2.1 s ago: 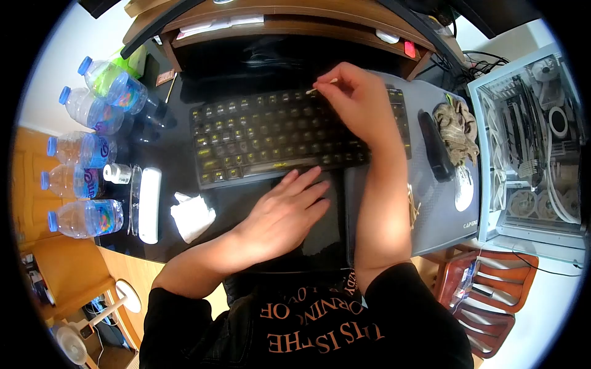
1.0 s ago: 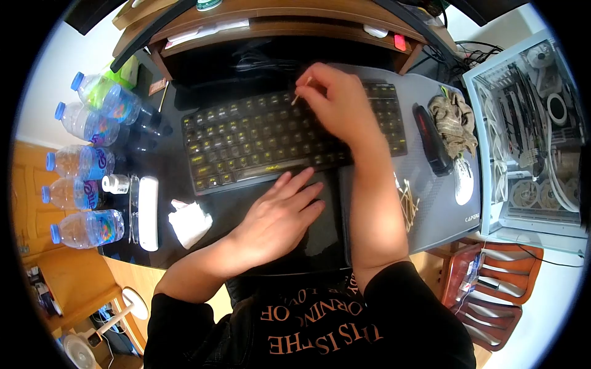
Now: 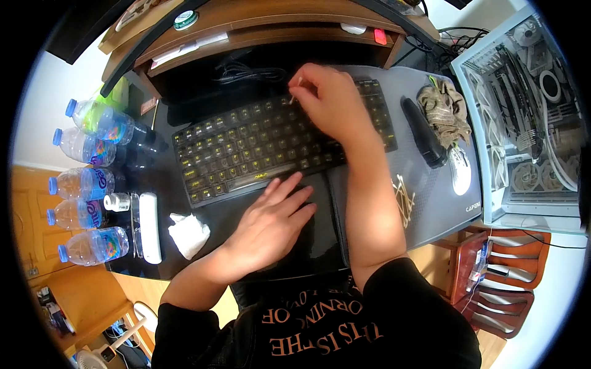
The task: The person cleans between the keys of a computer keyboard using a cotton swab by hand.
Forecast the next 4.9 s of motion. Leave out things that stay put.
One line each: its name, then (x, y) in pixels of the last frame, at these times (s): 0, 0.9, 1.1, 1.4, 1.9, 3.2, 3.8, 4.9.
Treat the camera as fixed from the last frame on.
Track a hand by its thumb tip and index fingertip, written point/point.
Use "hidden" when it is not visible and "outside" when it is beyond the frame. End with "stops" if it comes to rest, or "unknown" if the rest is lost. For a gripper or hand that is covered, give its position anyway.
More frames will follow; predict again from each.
wooden cotton swab: (296, 89) (326, 49) (309, 52) (311, 79) (316, 82) (307, 84) (289, 105) (308, 92)
left hand: (297, 222)/(311, 207) (298, 222)/(310, 206) (298, 223)/(310, 207) (302, 218)/(313, 203) (347, 212)/(361, 194) stops
right hand: (293, 88)/(296, 86) (319, 45)/(324, 48) (303, 48)/(310, 52) (306, 77)/(315, 76) (313, 83)/(312, 77) (303, 85)/(303, 79) (301, 120)/(295, 117) (306, 94)/(308, 90)

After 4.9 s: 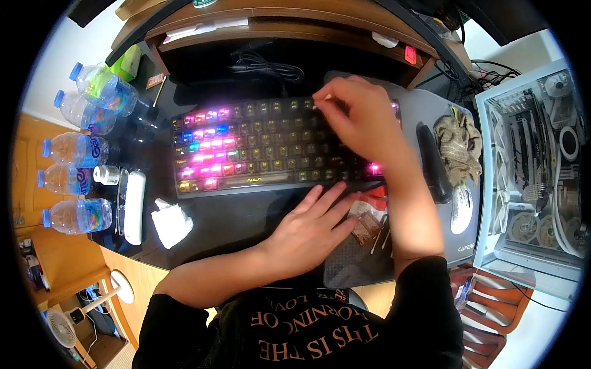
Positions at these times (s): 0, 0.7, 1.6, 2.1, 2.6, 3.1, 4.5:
wooden cotton swab: (322, 101) (333, 87) (341, 83) (348, 92) (358, 71) (435, 45) (362, 112)
right hand: (320, 102)/(322, 99) (329, 87)/(332, 84) (336, 83)/(343, 81) (344, 88)/(349, 87) (354, 71)/(358, 68) (436, 59)/(432, 47) (370, 118)/(372, 119)

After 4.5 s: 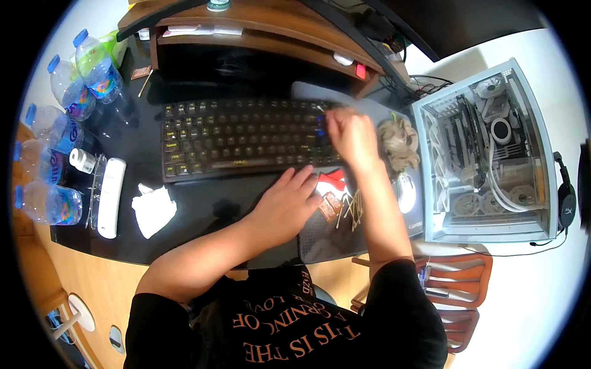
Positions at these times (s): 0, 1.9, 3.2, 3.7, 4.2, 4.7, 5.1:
wooden cotton swab: (325, 112) (354, 106) (364, 115) (345, 113) (347, 113) (349, 116) (339, 115)
right hand: (331, 115)/(332, 117) (354, 105)/(352, 105) (364, 114)/(362, 115) (350, 114)/(350, 111) (349, 116)/(350, 114) (351, 116)/(350, 115) (343, 115)/(342, 113)

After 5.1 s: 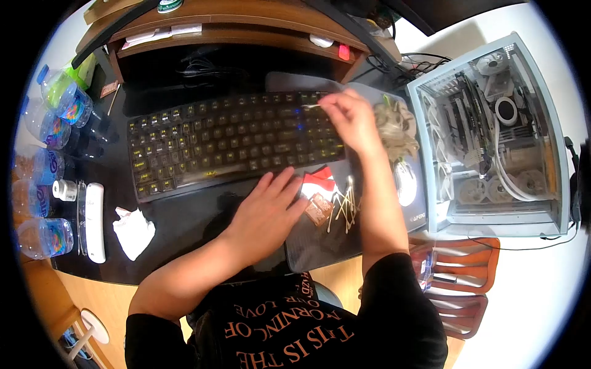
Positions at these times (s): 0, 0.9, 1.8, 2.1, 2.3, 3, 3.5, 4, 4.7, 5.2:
wooden cotton swab: (320, 105) (334, 103) (342, 102) (329, 105) (332, 100) (333, 102) (334, 100) (336, 95) (339, 95) (343, 89)
right hand: (325, 105)/(324, 102) (341, 104)/(340, 101) (346, 103)/(343, 99) (336, 107)/(333, 103) (340, 101)/(335, 97) (337, 100)/(337, 98) (337, 98)/(337, 96) (338, 96)/(339, 92) (336, 94)/(338, 91) (342, 89)/(341, 86)

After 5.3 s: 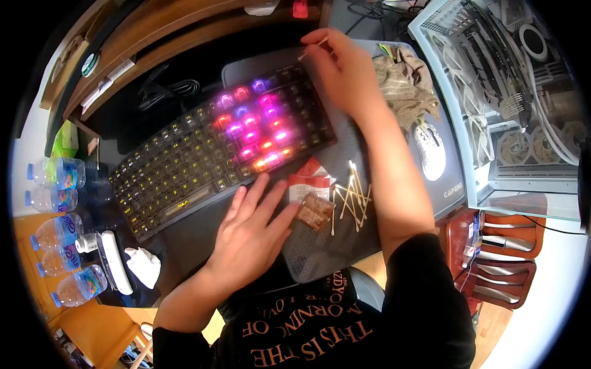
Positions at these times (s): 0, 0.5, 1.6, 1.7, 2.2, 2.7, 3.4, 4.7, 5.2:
wooden cotton swab: (313, 49) (312, 59) (269, 74) (265, 76) (266, 82) (260, 92) (252, 98) (240, 102) (212, 116)
right hand: (310, 50)/(307, 42) (310, 56)/(307, 47) (275, 75)/(269, 70) (273, 78)/(266, 73) (272, 82)/(266, 77) (264, 92)/(260, 87) (264, 95)/(259, 92) (249, 99)/(246, 96) (224, 111)/(221, 107)

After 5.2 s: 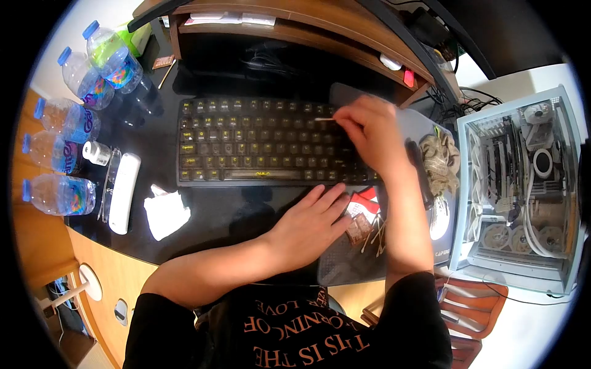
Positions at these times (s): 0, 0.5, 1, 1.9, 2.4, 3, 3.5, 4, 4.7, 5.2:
wooden cotton swab: (331, 119) (337, 120) (341, 120) (338, 167) (331, 232) (381, 179) (341, 107) (307, 112) (310, 113) (326, 118)
left hand: (333, 233)/(346, 215) (331, 232)/(346, 214) (329, 233)/(346, 214) (327, 185)/(335, 171) (322, 251)/(336, 234) (322, 251)/(329, 226) (328, 235)/(337, 216) (327, 239)/(329, 214) stops
right hand: (344, 122)/(344, 118) (349, 122)/(348, 118) (351, 121)/(349, 118) (367, 174)/(353, 159) (354, 239)/(339, 227) (366, 189)/(368, 175) (344, 105)/(345, 99) (315, 109)/(315, 109) (323, 117)/(323, 115) (331, 119)/(332, 117)

